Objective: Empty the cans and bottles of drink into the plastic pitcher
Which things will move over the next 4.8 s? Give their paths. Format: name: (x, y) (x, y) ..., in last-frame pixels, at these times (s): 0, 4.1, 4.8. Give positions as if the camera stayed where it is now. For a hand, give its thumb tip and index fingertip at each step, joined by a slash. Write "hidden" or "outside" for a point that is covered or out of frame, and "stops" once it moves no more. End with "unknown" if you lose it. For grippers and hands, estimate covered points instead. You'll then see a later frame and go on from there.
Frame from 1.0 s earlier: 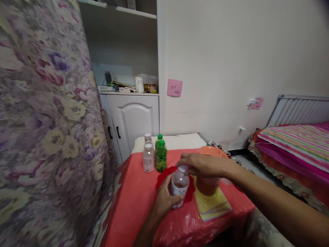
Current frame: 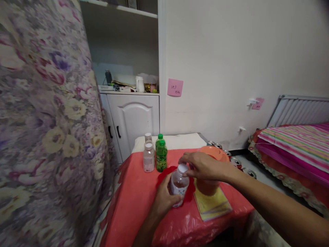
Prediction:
clear plastic bottle with white label: (179, 185) (201, 142) (201, 142)
right hand: (186, 173)/(180, 167) (198, 136)/(194, 131) (148, 152)/(145, 148)

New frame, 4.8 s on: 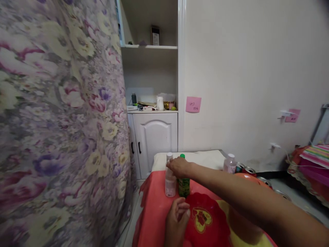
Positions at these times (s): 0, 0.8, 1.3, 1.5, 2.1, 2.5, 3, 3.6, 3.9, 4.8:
clear plastic bottle with white label: (170, 183) (169, 184) (179, 206) (192, 215) (197, 209) (200, 211) (201, 213) (202, 214) (205, 215) (199, 212)
white bottle cap: hidden hidden (188, 195) (205, 205) (212, 203) (215, 204) (216, 203) (218, 204) (221, 204) (245, 246)
left hand: (189, 209)/(185, 201) (172, 205)/(168, 198) (182, 216)/(171, 192) (198, 235)/(188, 200) (194, 219)/(190, 199) (196, 221)/(191, 199) (205, 227)/(197, 200) (206, 233)/(198, 201) (208, 233)/(200, 201) (210, 227)/(197, 198)
right hand: (173, 174)/(170, 169) (167, 180)/(167, 174) (191, 204)/(182, 191) (209, 217)/(199, 205) (212, 207)/(210, 200) (215, 208)/(211, 201) (215, 209)/(216, 201) (221, 212)/(214, 196) (221, 209)/(217, 196) (249, 242)/(238, 239)

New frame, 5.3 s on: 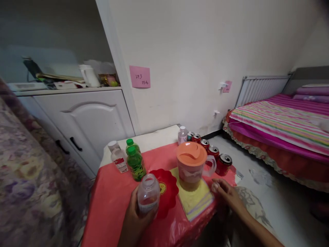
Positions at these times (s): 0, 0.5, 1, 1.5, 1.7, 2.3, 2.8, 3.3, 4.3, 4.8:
plastic pitcher with orange lid: (191, 164) (191, 164) (191, 164) (191, 167) (188, 166) (183, 166) (188, 174) (182, 177) (183, 175) (185, 173)
left hand: (155, 202)/(144, 185) (156, 201)/(145, 184) (155, 199)/(143, 185) (155, 201)/(144, 186) (154, 201)/(145, 185) (154, 203)/(146, 184) (156, 205)/(148, 185) (159, 210)/(150, 184) stops
right hand: (215, 183)/(212, 182) (214, 183)/(210, 178) (219, 173)/(215, 170) (212, 160)/(210, 171) (208, 157)/(209, 169) (201, 152)/(205, 163) (201, 148)/(211, 160) (185, 151)/(196, 160) (178, 151)/(194, 154) (180, 148)/(195, 152)

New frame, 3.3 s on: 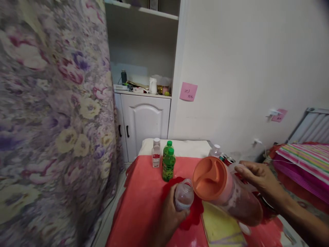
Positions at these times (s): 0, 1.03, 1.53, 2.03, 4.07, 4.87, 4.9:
plastic pitcher with orange lid: (227, 190) (229, 188) (230, 187) (234, 186) stops
right hand: (234, 167)/(243, 181) (228, 164)/(242, 174) (229, 162)/(244, 172) (231, 160)/(245, 170) (228, 158)/(245, 169) stops

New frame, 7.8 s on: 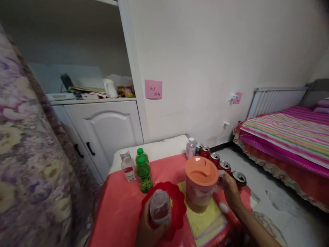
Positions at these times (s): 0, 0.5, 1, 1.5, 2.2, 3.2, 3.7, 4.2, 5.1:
clear plastic bottle with white label: (160, 209) (159, 206) (162, 209) (163, 213) (164, 217) (162, 222) (163, 220) stops
white bottle cap: (224, 207) (223, 205) (207, 208) (183, 212) (167, 196) (162, 201) (164, 198) (161, 200) (161, 200)
left hand: (167, 217)/(154, 197) (165, 216)/(154, 196) (169, 221)/(156, 197) (171, 229)/(158, 199) (171, 236)/(162, 200) (169, 234)/(161, 201) stops
right hand: (221, 172)/(215, 177) (225, 209)/(222, 198) unknown

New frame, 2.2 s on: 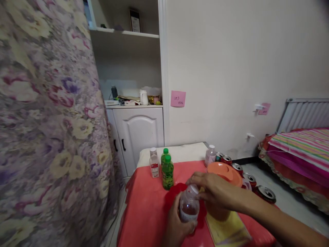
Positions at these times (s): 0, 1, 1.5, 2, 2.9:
right hand: (200, 195)/(188, 190) (195, 190)/(185, 199) (190, 199)/(188, 189) (195, 195)/(188, 193) (194, 195)/(187, 191)

